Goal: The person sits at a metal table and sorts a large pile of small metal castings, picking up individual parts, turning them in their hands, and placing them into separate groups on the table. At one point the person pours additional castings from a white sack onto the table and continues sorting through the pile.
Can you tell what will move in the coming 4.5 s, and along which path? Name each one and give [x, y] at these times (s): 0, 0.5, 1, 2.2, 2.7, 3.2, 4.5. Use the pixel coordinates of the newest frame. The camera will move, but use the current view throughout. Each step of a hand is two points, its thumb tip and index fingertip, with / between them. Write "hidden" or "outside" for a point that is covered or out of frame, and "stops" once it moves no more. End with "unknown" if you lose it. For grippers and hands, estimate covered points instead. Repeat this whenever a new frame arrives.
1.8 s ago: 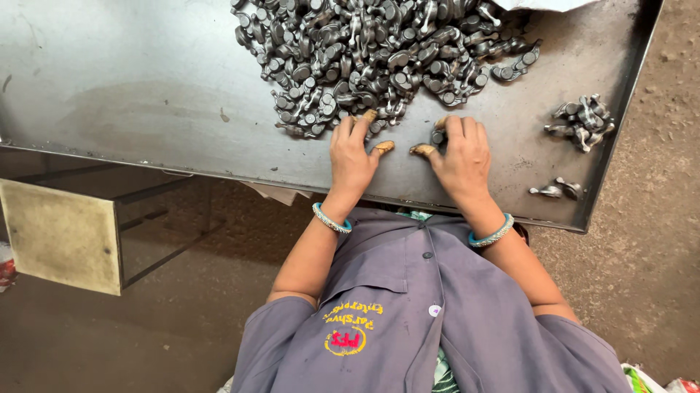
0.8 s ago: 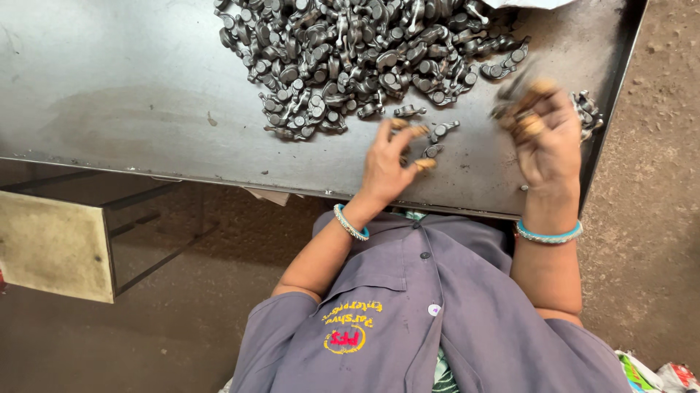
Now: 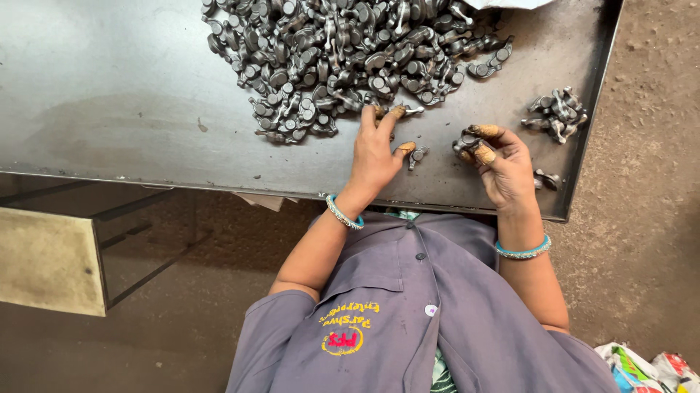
small metal casting: [468, 143] [451, 157] hidden hidden hidden hidden hidden
small metal casting: [417, 156] [417, 156] [417, 156] [417, 156] [417, 156] [417, 156] [456, 152]
small metal casting: hidden [418, 112] [424, 122] [427, 132] [445, 143] [449, 157] hidden
left hand: [408, 147]/[400, 111] [399, 149]/[388, 124] [385, 142]/[376, 113] [401, 151]/[399, 124] [425, 152]/[419, 139] [414, 145]/[411, 131] [381, 122]/[373, 75]
right hand: [481, 146]/[483, 131] [463, 144]/[464, 140] [425, 129]/[426, 112] [436, 143]/[428, 122] [456, 153]/[467, 129] [451, 147]/[457, 139] [457, 153]/[457, 138]

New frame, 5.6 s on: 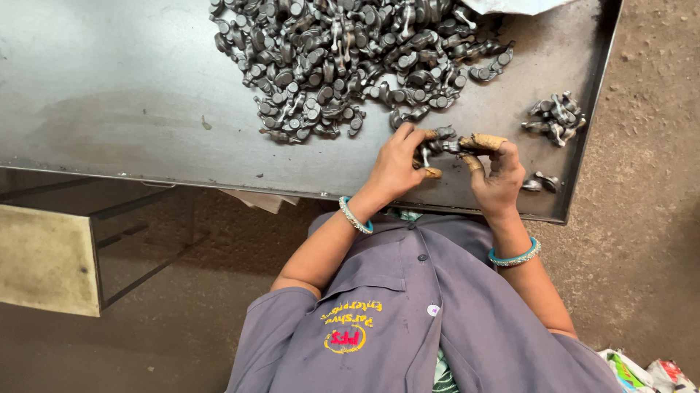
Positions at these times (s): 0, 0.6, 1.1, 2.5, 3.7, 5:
small metal casting: [454, 146] [476, 135] hidden hidden hidden hidden
left hand: [430, 169]/[430, 133] [425, 173]/[425, 142] [420, 170]/[416, 143] [419, 174]/[420, 156] [403, 137]/[386, 100] [411, 136]/[416, 110]
right hand: [467, 153]/[482, 140] [480, 130]/[495, 116] [452, 148]/[462, 128] [451, 160]/[467, 138] [431, 132]/[424, 109] [493, 129]/[511, 99]

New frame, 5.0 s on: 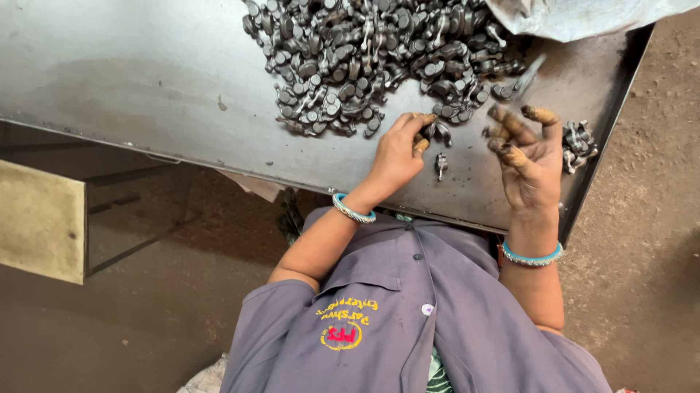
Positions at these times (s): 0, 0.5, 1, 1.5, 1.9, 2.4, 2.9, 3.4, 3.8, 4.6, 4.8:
small metal casting: [441, 166] [444, 165] [452, 174] [478, 174] [472, 178] hidden hidden hidden hidden hidden hidden
small metal casting: hidden hidden hidden hidden hidden [447, 148] [467, 171] [459, 180] hidden hidden hidden
small metal casting: hidden hidden hidden hidden hidden hidden [462, 141] [462, 141] [462, 141] [451, 168] [447, 172]
left hand: [422, 144]/[431, 118] [407, 170]/[400, 120] [419, 164]/[418, 118] [435, 176]/[434, 130] [419, 168]/[417, 125] [425, 184]/[422, 140] [434, 172]/[436, 143] [442, 178]/[441, 169] [429, 166]/[423, 155] [428, 176]/[431, 161] [426, 174]/[429, 165]
right hand: [506, 148]/[529, 121] [457, 170]/[467, 159] [448, 193]/[458, 167] [497, 175]/[484, 159] [470, 180]/[470, 164] [453, 158]/[450, 144] [471, 178]/[487, 161] [467, 180]/[464, 168] [514, 128]/[533, 114] [465, 175]/[469, 156] [456, 177]/[454, 162]

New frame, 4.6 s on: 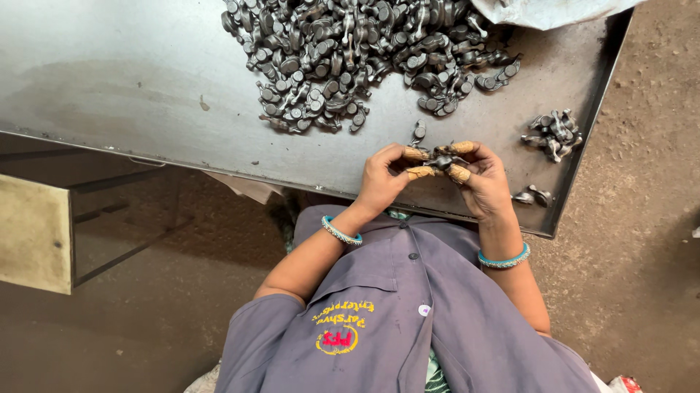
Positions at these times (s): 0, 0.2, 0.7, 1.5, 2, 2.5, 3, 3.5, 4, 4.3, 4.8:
small metal casting: [418, 132] [418, 132] [418, 132] [463, 157] [490, 113] hidden hidden hidden hidden hidden hidden
small metal casting: hidden hidden [421, 156] [421, 156] [421, 156] [436, 154] [453, 171] hidden hidden hidden hidden
left hand: [417, 170]/[419, 155] [415, 169]/[418, 159] [361, 133]/[337, 89] [331, 146]/[310, 94] [368, 171]/[327, 112] [383, 166]/[343, 115] [426, 173]/[414, 125] [405, 175]/[396, 135] [412, 172]/[403, 135] [416, 171]/[410, 135] [403, 168]/[395, 136]
right hand: [454, 168]/[457, 149] [445, 170]/[443, 155] [443, 135]/[449, 112] [472, 159]/[459, 137] [483, 138]/[493, 114] [437, 159]/[447, 143] [462, 175]/[458, 159] [455, 145]/[458, 118] [469, 159]/[480, 143] [488, 152]/[472, 146] [465, 130]/[482, 103]

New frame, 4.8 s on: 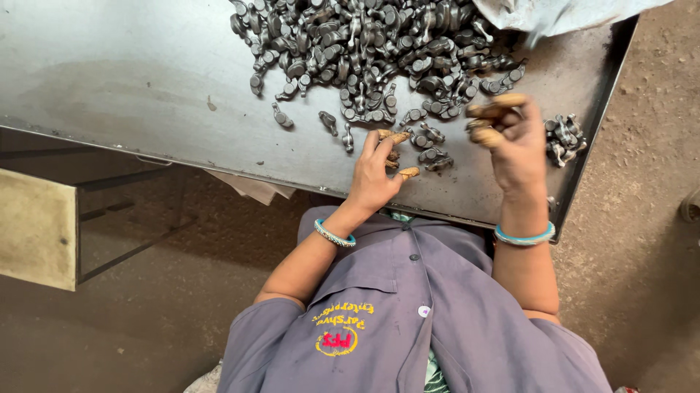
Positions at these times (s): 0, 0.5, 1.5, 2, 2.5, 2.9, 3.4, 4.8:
small metal casting: hidden hidden [421, 141] [462, 143] [452, 176] hidden hidden hidden
left hand: [407, 171]/[399, 138] [415, 157]/[420, 132] [393, 144]/[392, 137] [395, 148]/[391, 132] [403, 153]/[400, 137] [409, 160]/[404, 142] [425, 173]/[430, 156] [401, 167]/[402, 149]
right hand: [470, 134]/[486, 107] [448, 154]/[455, 137] [451, 132]/[467, 101] [466, 142]/[473, 124] [463, 176]/[455, 166] [448, 172]/[460, 143] [452, 177]/[457, 166] [424, 182]/[439, 171]

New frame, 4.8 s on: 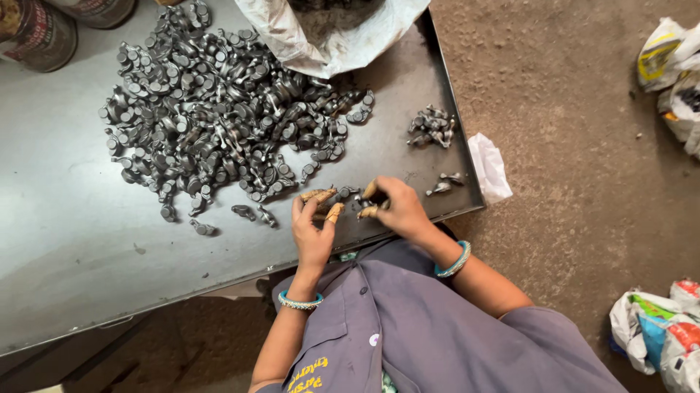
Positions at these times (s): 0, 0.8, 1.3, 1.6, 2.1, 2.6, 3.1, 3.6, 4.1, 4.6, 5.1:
white woven sack: [334, 27] [334, 27] [334, 27] [334, 27] outside outside outside [281, 85] stops
small metal casting: hidden hidden hidden hidden [346, 201] [346, 201] [346, 201] [346, 201] [346, 201] [356, 197] [382, 183]
left hand: [335, 210]/[327, 195] [333, 216]/[328, 191] [320, 215]/[313, 193] [312, 168]/[286, 142] [292, 30]/[199, 2] outside [230, 2]/outside [309, 191]/[285, 164] [343, 218]/[301, 172] [348, 203]/[320, 167] [346, 206]/[322, 180]
right hand: [363, 211]/[369, 196] [363, 232]/[359, 222] [341, 215]/[335, 187] [340, 220]/[330, 192] outside outside outside [376, 143]/[366, 129] [388, 197]/[379, 178] [372, 198]/[357, 174] [399, 173]/[394, 157]

